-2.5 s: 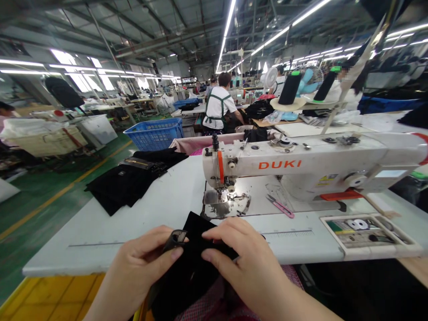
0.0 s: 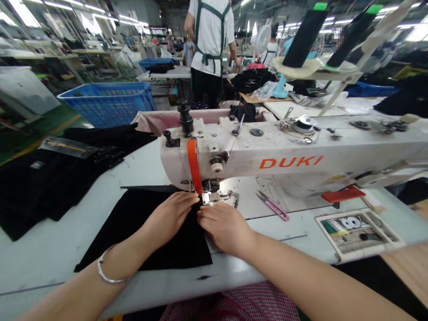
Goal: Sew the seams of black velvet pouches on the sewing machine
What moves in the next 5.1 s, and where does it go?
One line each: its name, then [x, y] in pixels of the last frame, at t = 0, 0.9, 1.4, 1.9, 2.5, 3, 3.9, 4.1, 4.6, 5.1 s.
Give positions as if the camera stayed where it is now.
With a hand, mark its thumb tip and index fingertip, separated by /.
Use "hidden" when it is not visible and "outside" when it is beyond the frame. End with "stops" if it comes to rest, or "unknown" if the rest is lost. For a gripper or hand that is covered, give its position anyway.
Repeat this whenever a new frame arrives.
black velvet zipper pouch: [147, 227] [148, 228] [150, 229] [148, 226] [153, 212] [154, 212] [151, 213] [152, 212] [154, 213] [152, 200]
left hand: [191, 207]/[199, 199] [178, 241]/[185, 224] [175, 248]/[192, 230] [190, 253]/[210, 237] [191, 248]/[205, 237] [191, 240]/[203, 233] [195, 246]/[205, 242] [195, 253]/[208, 244] [196, 258]/[209, 249] [192, 233]/[203, 233]
right hand: [204, 223]/[199, 226] [207, 248]/[216, 241] [210, 268]/[208, 272] [207, 270]/[209, 274] [209, 260]/[207, 262] [211, 263]/[207, 265] [209, 255]/[211, 260] [214, 266]/[209, 266] [218, 260]/[213, 259] [213, 242]/[204, 238]

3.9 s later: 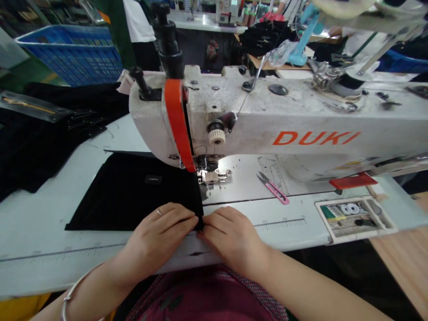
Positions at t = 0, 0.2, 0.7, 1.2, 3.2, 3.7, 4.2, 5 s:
black velvet zipper pouch: [137, 191] [139, 190] [140, 191] [138, 176] hidden hidden [132, 141] [127, 144]
pink thread snips: [274, 188] [274, 188] [274, 188] [274, 188] [219, 173] hidden hidden [230, 173]
left hand: [188, 226]/[199, 222] [188, 231]/[202, 223] [188, 236]/[202, 228] [185, 213]/[197, 212] unknown
right hand: [202, 234]/[204, 238] [206, 244]/[201, 244] [211, 239]/[206, 238] [207, 222]/[198, 217] [219, 176]/[223, 172] [212, 173]/[209, 172] [214, 172]/[214, 172] [227, 175]/[225, 171]

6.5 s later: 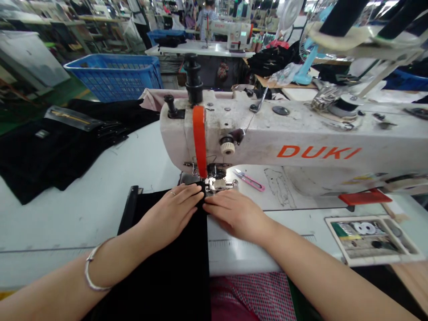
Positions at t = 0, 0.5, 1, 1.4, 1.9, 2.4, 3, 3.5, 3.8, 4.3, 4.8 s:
black velvet zipper pouch: [164, 254] [160, 252] [163, 235] [164, 234] [163, 234] [162, 234] [165, 210] [164, 187] [159, 177] [156, 160] [155, 156]
left hand: [194, 207]/[203, 195] [197, 218]/[203, 196] [171, 299]/[191, 275] outside/[203, 302] outside/[203, 309] [187, 292]/[209, 264] [187, 268]/[204, 269] [187, 236]/[202, 232] [190, 213]/[202, 212] [191, 183]/[201, 187] [191, 179]/[199, 180]
right hand: [215, 211]/[205, 208] [218, 221]/[206, 215] [207, 300]/[199, 307] [200, 315]/outside outside [208, 307]/outside [204, 268]/[199, 266] [210, 240]/[200, 231] [209, 222]/[202, 213] [210, 202]/[205, 196] [220, 193]/[214, 195]

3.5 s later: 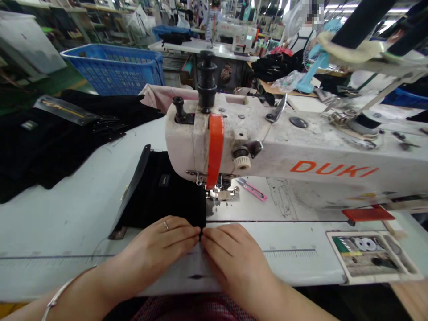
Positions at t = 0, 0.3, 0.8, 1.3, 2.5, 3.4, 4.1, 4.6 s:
black velvet zipper pouch: [162, 192] [157, 180] [155, 161] [154, 157] [141, 254] [147, 239] [144, 216] [149, 187]
left hand: [185, 248]/[201, 244] [189, 222]/[201, 221] [191, 189]/[200, 192] [190, 183]/[198, 185] [197, 213]/[205, 201] [202, 294]/[211, 251] [193, 246]/[206, 231] [194, 214]/[204, 203]
right hand: [209, 252]/[198, 242] [208, 232]/[201, 222] [210, 209]/[204, 202] [221, 201]/[214, 202] [220, 202]/[213, 202] [218, 262]/[221, 273] [213, 225]/[202, 219] [216, 214]/[204, 202]

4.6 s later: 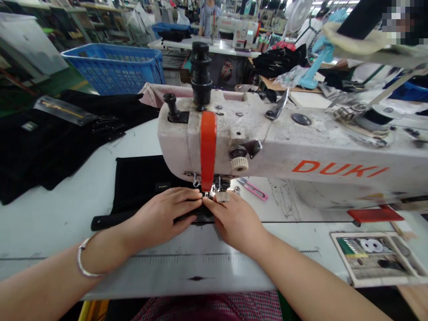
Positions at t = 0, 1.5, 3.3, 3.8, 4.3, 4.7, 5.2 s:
black velvet zipper pouch: [147, 187] [146, 175] [147, 200] hidden hidden hidden hidden
black velvet zipper pouch: [32, 144] [32, 144] [32, 144] [32, 144] [20, 144] outside [123, 255]
pink thread snips: [254, 190] [254, 190] [254, 190] [266, 196] [277, 201] [279, 205] [297, 218]
left hand: [193, 215]/[203, 204] [197, 193]/[201, 194] [186, 282]/[193, 217] unknown
right hand: [216, 214]/[203, 202] [215, 203]/[206, 197] [221, 202]/[211, 197] [243, 203]/[239, 191] [280, 218]/[276, 206] [275, 224]/[271, 211] [190, 245]/[193, 237]

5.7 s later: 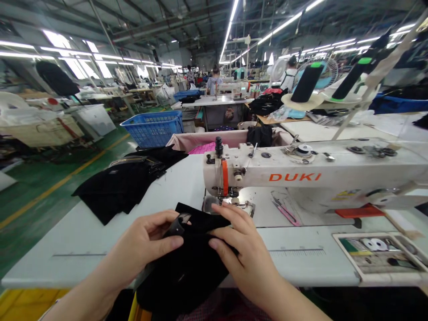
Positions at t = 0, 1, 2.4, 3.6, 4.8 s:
black velvet zipper pouch: [184, 263] [189, 264] [186, 277] [183, 224] [184, 221]
left hand: [183, 238]/[189, 223] [178, 243]/[181, 240] [186, 237]/[185, 235] [218, 204]/[219, 203] [217, 212]/[222, 206]
right hand: [216, 240]/[207, 238] [208, 249]/[213, 247] [207, 253]/[212, 241] [224, 231]/[217, 225] [224, 231]/[216, 226]

